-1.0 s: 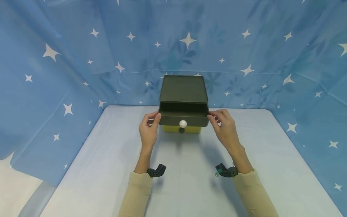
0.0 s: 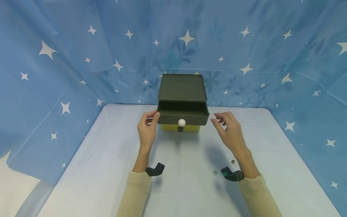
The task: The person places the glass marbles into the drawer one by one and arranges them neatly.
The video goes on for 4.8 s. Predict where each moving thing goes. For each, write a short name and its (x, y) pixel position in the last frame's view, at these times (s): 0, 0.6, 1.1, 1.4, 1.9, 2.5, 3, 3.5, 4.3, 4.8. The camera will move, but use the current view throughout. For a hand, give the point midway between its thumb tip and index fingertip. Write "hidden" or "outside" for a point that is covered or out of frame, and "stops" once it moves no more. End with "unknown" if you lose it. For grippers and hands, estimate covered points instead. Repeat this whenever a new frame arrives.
right hand: (216, 118) (222, 124) (229, 130) (233, 135) (236, 140) (238, 148) (238, 155) (238, 158) (236, 163) (235, 163)

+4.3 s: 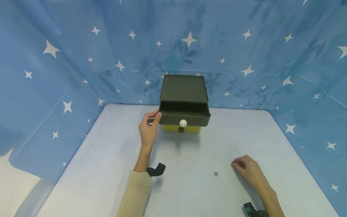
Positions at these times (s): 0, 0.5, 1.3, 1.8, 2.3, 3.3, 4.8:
glass marble: (233, 163) (232, 162) (227, 146) (221, 137) (214, 126) (208, 115) hidden
right hand: (236, 165) (235, 164) (231, 148) (225, 138) (218, 128) (211, 116) (216, 124)

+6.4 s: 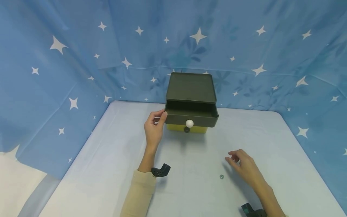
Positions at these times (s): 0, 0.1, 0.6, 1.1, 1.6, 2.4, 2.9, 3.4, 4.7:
glass marble: (222, 177) (222, 177) (222, 177) (222, 178) (222, 178) (221, 174) (220, 164) (217, 155) (216, 128)
right hand: (230, 158) (230, 160) (228, 169) (225, 174) (225, 181) (225, 176) (222, 167) (220, 157) (220, 130)

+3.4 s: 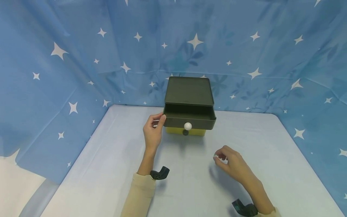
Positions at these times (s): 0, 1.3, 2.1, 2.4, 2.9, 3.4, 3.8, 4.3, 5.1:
glass marble: (215, 157) (214, 130) (214, 119) (214, 118) hidden hidden hidden hidden hidden
right hand: (219, 159) (218, 132) (217, 120) (217, 120) (216, 121) (216, 122) (215, 122) (215, 121) (213, 114)

